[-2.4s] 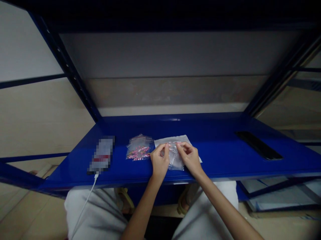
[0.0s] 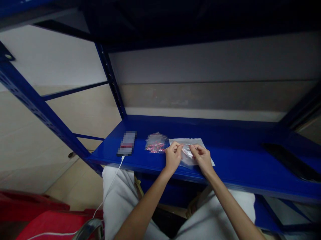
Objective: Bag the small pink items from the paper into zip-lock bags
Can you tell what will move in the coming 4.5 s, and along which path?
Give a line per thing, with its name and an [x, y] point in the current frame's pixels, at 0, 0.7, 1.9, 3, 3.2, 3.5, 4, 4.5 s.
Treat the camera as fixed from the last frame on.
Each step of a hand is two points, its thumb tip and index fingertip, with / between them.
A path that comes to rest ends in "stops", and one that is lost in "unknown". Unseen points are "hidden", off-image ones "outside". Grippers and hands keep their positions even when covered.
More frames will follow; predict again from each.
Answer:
clear zip-lock bag: [188, 155] [141, 140] stops
clear zip-lock bag: [156, 143] [156, 143] [159, 144] [176, 150] [176, 152] [174, 154] [175, 156] [171, 165]
left hand: [182, 144]/[182, 150] [141, 132]/[140, 133] [159, 145]/[158, 143] [169, 146]/[168, 146] [168, 149]/[167, 147] [166, 151]/[164, 147] [177, 159]/[174, 167] [171, 162]/[173, 172]
right hand: [190, 146]/[191, 152] [192, 146]/[189, 147] [193, 145]/[188, 146] [186, 153]/[182, 150] [185, 154]/[183, 152] [183, 155]/[183, 154] [179, 159]/[178, 155] [172, 168]/[171, 162]

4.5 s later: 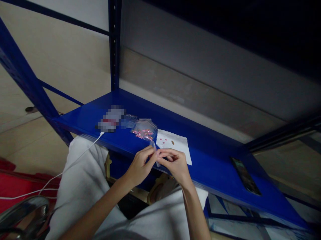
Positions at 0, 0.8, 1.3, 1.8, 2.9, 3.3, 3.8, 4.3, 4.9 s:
clear zip-lock bag: [156, 155] [171, 145] [177, 147] [170, 150] [179, 142] stops
left hand: [158, 152]/[157, 162] [169, 149]/[165, 153] [175, 154]/[172, 160] [167, 156]/[163, 161] [171, 138]/[171, 138] [173, 145]/[173, 133] [167, 141]/[170, 132] [168, 144]/[171, 138] [167, 143]/[171, 139]
right hand: [157, 159]/[157, 152] [171, 150]/[168, 150] [178, 153]/[180, 140] [175, 155]/[168, 140] [189, 143]/[188, 141] [188, 143]/[187, 141] [186, 143]/[186, 140] [189, 143]/[190, 142] [190, 143]/[194, 142]

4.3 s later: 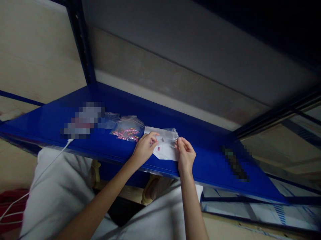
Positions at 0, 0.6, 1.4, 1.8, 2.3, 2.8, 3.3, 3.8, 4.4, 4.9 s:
clear zip-lock bag: [167, 139] [167, 137] [173, 141] [173, 137] [166, 142] [161, 150] [160, 150] [161, 149] [161, 153] [160, 154]
left hand: [157, 142]/[160, 136] [156, 142]/[160, 136] [156, 141]/[160, 140] [156, 141]/[159, 127] [156, 136]/[156, 139] [157, 137]/[159, 139] [156, 138]/[157, 140] [160, 139]/[159, 140] [160, 142]/[158, 146] [160, 140]/[160, 148]
right hand: [179, 140]/[180, 138] [180, 140]/[184, 136] [186, 141]/[185, 136] [185, 140]/[185, 136] [181, 140]/[177, 136] [167, 141]/[163, 140] [166, 140]/[163, 143] [167, 140]/[164, 142] [163, 141]/[161, 143] [165, 141]/[163, 148]

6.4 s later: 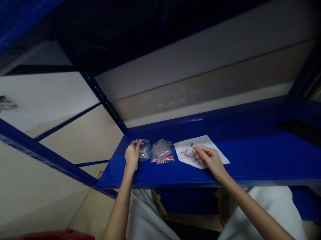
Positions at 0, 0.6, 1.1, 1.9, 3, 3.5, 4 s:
clear zip-lock bag with pink items: [162, 153] [162, 153] [164, 152] [193, 162] [177, 191] [183, 180] [174, 168]
left hand: [140, 141]/[139, 144] [144, 146]/[141, 144] [167, 151]/[166, 152] [191, 182]/[196, 176] [174, 189]/[172, 206] [174, 177]/[173, 193] [170, 162]/[170, 178]
right hand: [195, 148]/[193, 155] [195, 147]/[193, 154] [194, 149]/[192, 155] [193, 150]/[190, 159] [177, 193]/[174, 187] [176, 188]/[179, 191] [172, 171]/[176, 176]

